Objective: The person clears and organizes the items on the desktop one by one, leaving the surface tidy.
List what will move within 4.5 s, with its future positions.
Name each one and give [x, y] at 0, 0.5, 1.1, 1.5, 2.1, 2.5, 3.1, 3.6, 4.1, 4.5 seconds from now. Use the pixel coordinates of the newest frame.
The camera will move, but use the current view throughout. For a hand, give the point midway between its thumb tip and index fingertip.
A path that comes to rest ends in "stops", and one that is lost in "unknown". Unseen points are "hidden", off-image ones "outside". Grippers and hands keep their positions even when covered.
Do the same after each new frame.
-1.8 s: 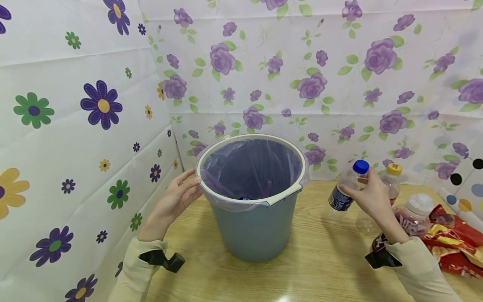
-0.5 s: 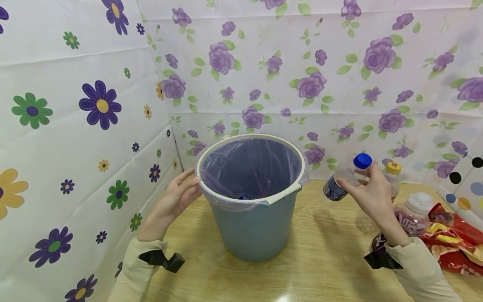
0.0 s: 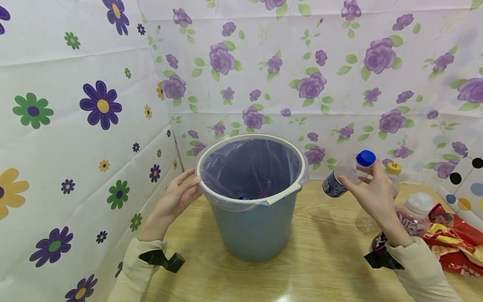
clear bottle with blue cap and label: [341, 180] [343, 174] [347, 166] [352, 159] [364, 154] [365, 146] [343, 142] [315, 151] [295, 163] [248, 191]
right hand: [343, 168] [347, 162] [354, 155] [366, 151] [385, 147] [387, 141] [368, 137] [335, 140] [315, 145] [316, 151]

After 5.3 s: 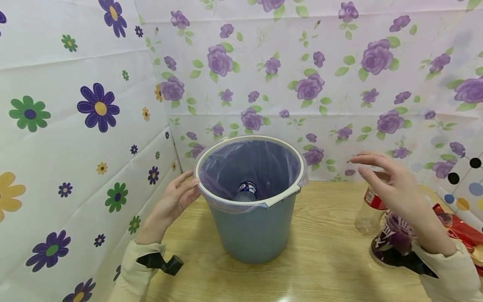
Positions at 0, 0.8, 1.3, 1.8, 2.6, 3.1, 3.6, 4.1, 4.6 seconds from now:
right hand: [349, 164] [372, 169] [375, 178] [378, 183] [394, 191] [399, 201] [397, 202] [397, 205] [389, 212]

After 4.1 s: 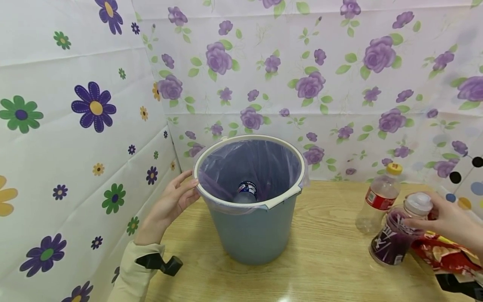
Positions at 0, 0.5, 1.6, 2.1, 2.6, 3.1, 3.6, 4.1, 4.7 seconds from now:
purple-label bottle with white cap: [399, 232] [398, 232] [397, 221] [394, 213] [393, 202] [395, 192] [393, 185] [390, 175] [392, 165]
right hand: [399, 206] [391, 213] [391, 207] [391, 201] [393, 193] [400, 183] [398, 177] [398, 167] [399, 160]

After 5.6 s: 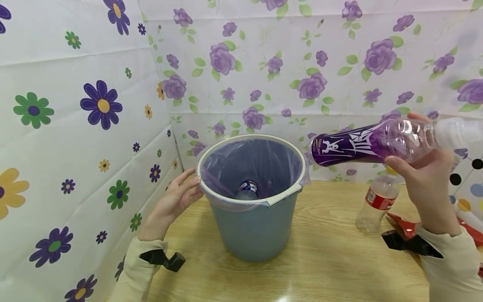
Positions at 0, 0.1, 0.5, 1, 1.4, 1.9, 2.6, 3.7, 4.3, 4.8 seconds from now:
purple-label bottle with white cap: [381, 142] [378, 141] [363, 139] [337, 141] [319, 148] [279, 170] [258, 178] stops
right hand: [388, 135] [386, 133] [372, 131] [347, 136] [330, 140] [312, 150] [335, 163] [378, 154] [395, 158] [385, 165]

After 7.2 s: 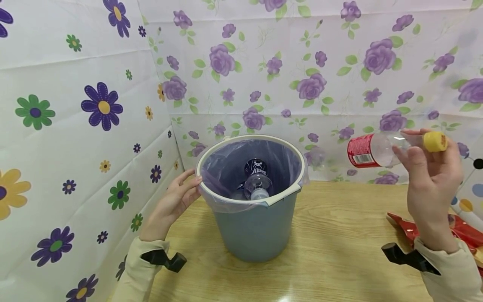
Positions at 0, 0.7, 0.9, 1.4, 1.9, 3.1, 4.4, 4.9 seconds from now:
clear bottle with yellow cap and red label: [366, 151] [335, 144] [320, 149] [290, 163] [279, 181] stops
right hand: [406, 140] [380, 128] [355, 128] [297, 140] [300, 158] [334, 173] [377, 187] unknown

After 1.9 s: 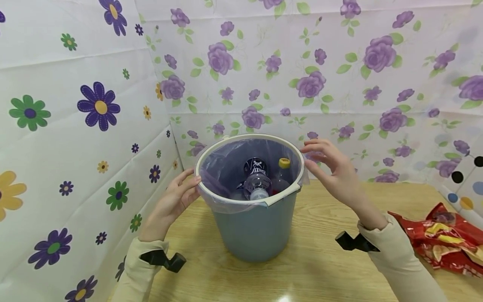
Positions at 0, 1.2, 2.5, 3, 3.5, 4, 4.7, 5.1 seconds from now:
red snack bag: [443, 239] [443, 239] [443, 239] [443, 239] [442, 237] [443, 235] [433, 219] [420, 198]
right hand: [300, 157] [334, 172] [377, 185] unknown

